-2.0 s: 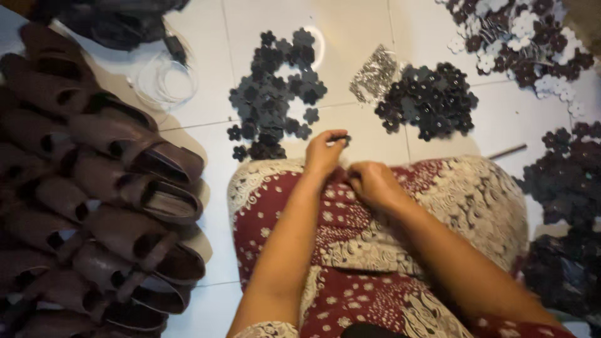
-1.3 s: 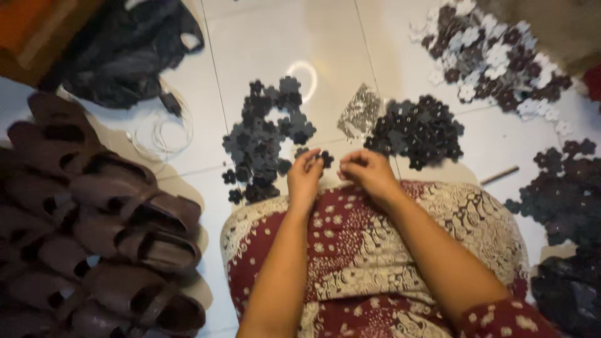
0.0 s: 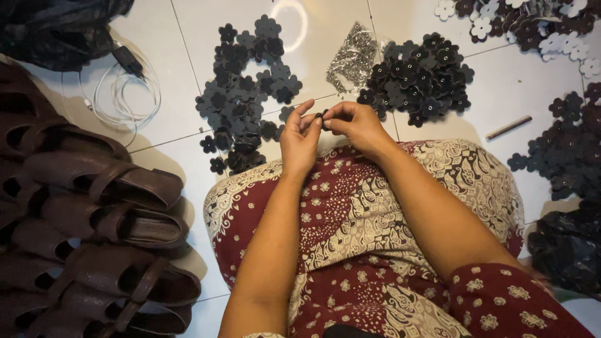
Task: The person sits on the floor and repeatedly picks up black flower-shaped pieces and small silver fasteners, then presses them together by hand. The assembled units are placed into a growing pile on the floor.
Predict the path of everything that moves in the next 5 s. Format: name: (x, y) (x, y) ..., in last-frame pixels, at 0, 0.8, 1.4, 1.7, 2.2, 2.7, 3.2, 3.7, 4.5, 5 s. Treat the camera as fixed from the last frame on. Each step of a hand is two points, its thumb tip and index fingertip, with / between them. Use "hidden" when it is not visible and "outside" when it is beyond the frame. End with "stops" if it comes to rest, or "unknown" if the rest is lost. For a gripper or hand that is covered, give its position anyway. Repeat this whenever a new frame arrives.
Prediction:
black flower-shaped piece: (323, 119) (320, 120) (323, 128) (326, 130) (390, 77) hidden hidden hidden hidden hidden
black flower-shaped piece: (286, 114) (286, 114) (286, 114) (286, 114) (291, 116) (297, 129) (297, 122) (302, 111) (309, 114) (309, 114)
left hand: (319, 120)/(312, 102) (317, 122)/(302, 101) (321, 135)/(312, 110) (321, 138)/(317, 112) (297, 122)/(292, 107) (303, 137)/(291, 117) (303, 124)/(296, 117) (297, 113)/(298, 107) stops
right hand: (328, 124)/(327, 119) (328, 122)/(326, 110) (328, 130)/(325, 114) (330, 134)/(326, 115) (387, 85)/(387, 73) (343, 103)/(344, 96) (337, 105)/(335, 100) (320, 112)/(321, 106) (317, 116)/(314, 109) (316, 114)/(313, 111)

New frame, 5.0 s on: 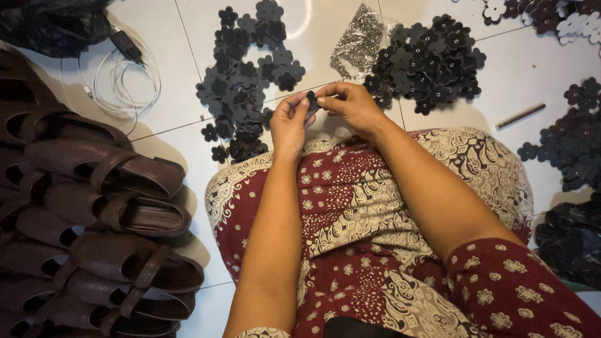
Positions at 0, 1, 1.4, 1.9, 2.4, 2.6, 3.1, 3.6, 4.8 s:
black flower-shaped piece: (312, 101) (316, 98) (316, 106) (319, 118) hidden hidden hidden hidden hidden
black flower-shaped piece: (283, 124) (283, 124) (283, 124) (283, 124) (288, 124) (290, 124) (295, 123) (294, 107) (312, 106)
left hand: (305, 102)/(306, 96) (314, 105)/(310, 96) (315, 113)/(308, 94) (319, 122)/(314, 99) (293, 126)/(284, 111) (290, 126)/(282, 110) (288, 119)/(279, 108) (289, 109)/(288, 99) (306, 107)/(298, 92)
right hand: (320, 102)/(316, 99) (323, 102)/(321, 93) (322, 111)/(318, 99) (324, 119)/(323, 105) (364, 74)/(365, 70) (354, 84)/(355, 81) (337, 89)/(340, 85) (318, 108)/(317, 105) (318, 109)/(316, 104)

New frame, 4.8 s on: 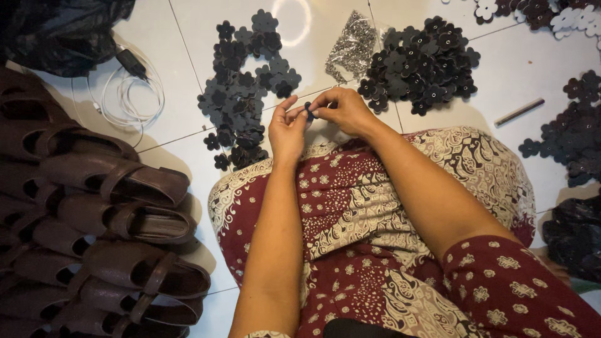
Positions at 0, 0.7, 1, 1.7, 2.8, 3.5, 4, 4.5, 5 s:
black flower-shaped piece: hidden hidden hidden (284, 120) (299, 123) (306, 113) stops
left hand: (304, 113)/(297, 98) (309, 114)/(300, 96) (311, 115)/(299, 96) (313, 124)/(307, 106) (292, 119)/(288, 116) (300, 111)/(300, 103) (303, 112)/(301, 102) stops
right hand: (316, 114)/(314, 110) (318, 115)/(320, 107) (317, 113)/(318, 106) (322, 122)/(320, 110) (338, 95)/(338, 91) (315, 114)/(310, 108) (314, 114)/(314, 109) stops

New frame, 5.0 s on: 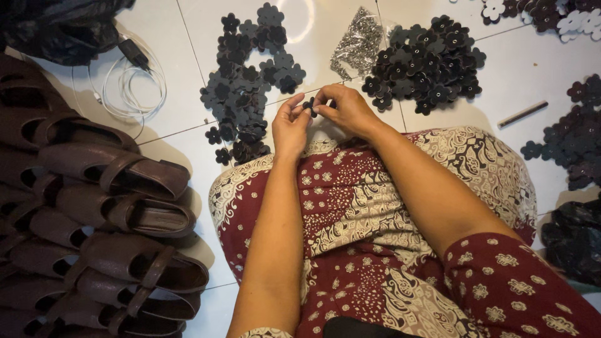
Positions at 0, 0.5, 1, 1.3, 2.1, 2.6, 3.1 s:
left hand: (309, 111)/(303, 96) (311, 113)/(308, 96) (313, 118)/(309, 98) (315, 121)/(314, 99) (302, 128)/(292, 116) (303, 128)/(290, 116) (307, 123)/(299, 118)
right hand: (316, 111)/(318, 107) (317, 110)/(318, 100) (318, 115)/(317, 109) (320, 118)/(322, 106) (351, 85)/(354, 78) (345, 89)/(348, 85) (331, 100)/(330, 96)

